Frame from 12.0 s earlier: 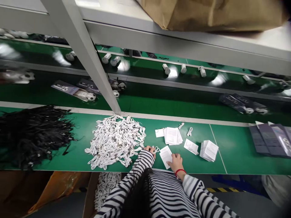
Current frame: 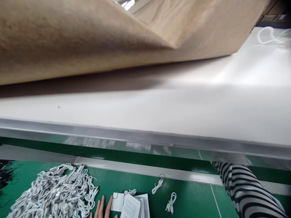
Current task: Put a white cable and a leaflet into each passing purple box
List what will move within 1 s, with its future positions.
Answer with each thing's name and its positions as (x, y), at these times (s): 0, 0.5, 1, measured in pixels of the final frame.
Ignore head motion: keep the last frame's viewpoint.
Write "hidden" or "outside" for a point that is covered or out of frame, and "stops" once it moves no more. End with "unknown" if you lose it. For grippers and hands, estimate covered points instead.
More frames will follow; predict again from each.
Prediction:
purple box: hidden (195, 143) (199, 153)

